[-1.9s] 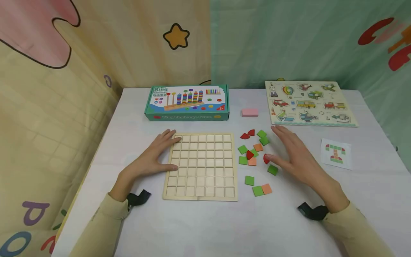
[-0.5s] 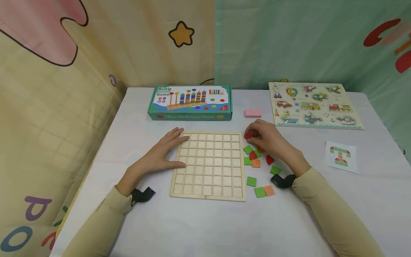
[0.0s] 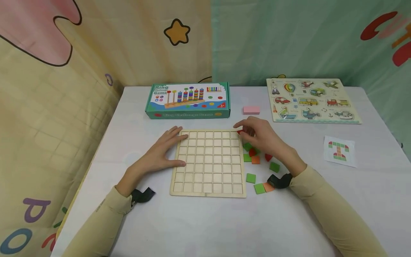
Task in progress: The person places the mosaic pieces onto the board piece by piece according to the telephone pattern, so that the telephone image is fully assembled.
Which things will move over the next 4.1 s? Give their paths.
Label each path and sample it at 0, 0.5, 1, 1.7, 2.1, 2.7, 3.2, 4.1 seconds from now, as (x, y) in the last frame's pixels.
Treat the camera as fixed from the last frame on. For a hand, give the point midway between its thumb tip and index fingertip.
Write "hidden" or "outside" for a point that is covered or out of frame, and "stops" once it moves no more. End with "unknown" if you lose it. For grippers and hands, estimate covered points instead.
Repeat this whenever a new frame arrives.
red quarter-circle tile: (240, 132) (233, 141) (228, 142) stops
red quarter-circle tile: (253, 131) (253, 131) (253, 131) (253, 131) (252, 132) (223, 135) (193, 141) (191, 143)
right hand: (237, 133) (233, 138) (230, 140) (251, 128) (251, 132) (220, 134) (187, 138) (187, 143)

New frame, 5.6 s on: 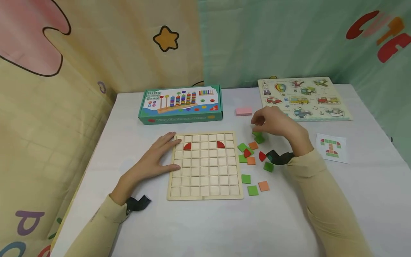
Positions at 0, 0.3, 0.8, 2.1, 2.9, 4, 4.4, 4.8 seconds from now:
green square tile: (256, 133) (256, 132) (249, 132) (212, 145) stops
green square tile: (242, 147) (242, 147) (242, 147) hidden (241, 146) (240, 137) stops
right hand: (251, 129) (256, 133) (250, 132) (212, 144) (242, 145) (240, 139) stops

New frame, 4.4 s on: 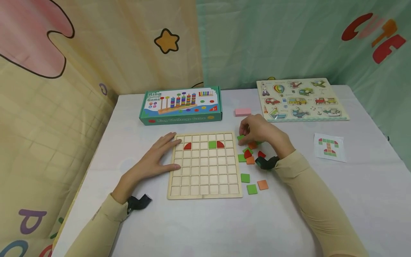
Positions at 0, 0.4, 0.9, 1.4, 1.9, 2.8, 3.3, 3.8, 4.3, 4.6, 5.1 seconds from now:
green square tile: (241, 138) (240, 138) (211, 135) (187, 144) (186, 154) stops
orange square tile: (253, 146) (253, 146) (253, 146) (253, 146) (253, 146) (253, 146) (252, 145) (252, 144) (251, 144) (242, 141) (207, 145)
right hand: (240, 140) (240, 139) (211, 135) (185, 142) (184, 152) (196, 150) (241, 140) (250, 144) (250, 144) (241, 140) (206, 143)

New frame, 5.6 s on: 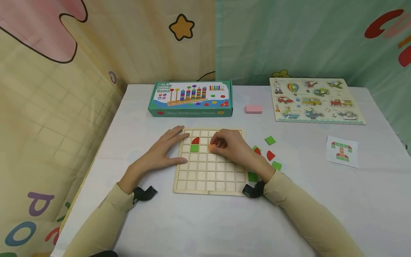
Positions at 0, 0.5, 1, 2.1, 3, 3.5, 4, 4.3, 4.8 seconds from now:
green square tile: (270, 140) (270, 140) (270, 140) (270, 140) (262, 140) (242, 138) (230, 146) stops
right hand: (209, 148) (208, 150) (209, 150) (269, 138) (262, 140) (243, 136) (229, 145) stops

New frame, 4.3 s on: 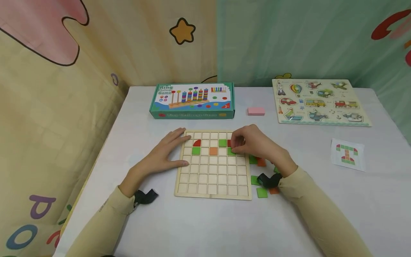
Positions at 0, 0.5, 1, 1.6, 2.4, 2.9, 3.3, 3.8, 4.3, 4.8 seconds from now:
red quarter-circle tile: (260, 155) (260, 155) (260, 155) (260, 151) (239, 154) (224, 166) (222, 169) (228, 170) stops
right hand: (232, 149) (231, 148) (254, 145) (256, 153) (237, 154) (224, 166) (222, 172) (251, 148) (258, 152) (258, 149)

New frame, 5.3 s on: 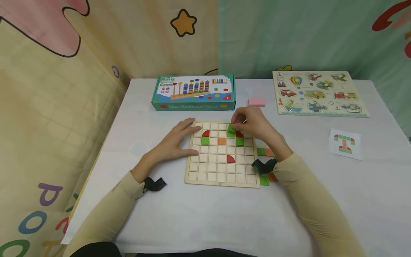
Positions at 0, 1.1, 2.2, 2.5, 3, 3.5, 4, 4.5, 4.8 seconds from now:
green square tile: (231, 129) (222, 134) (222, 133) (222, 133) (222, 133) (222, 133) (222, 133) hidden hidden
green square tile: (261, 151) (261, 151) (261, 151) (261, 147) (260, 145) (248, 133) (220, 121) (220, 129) (220, 130)
right hand: (232, 124) (222, 132) (261, 141) (260, 152) (260, 151) (250, 135) (219, 122) (218, 130) (216, 133)

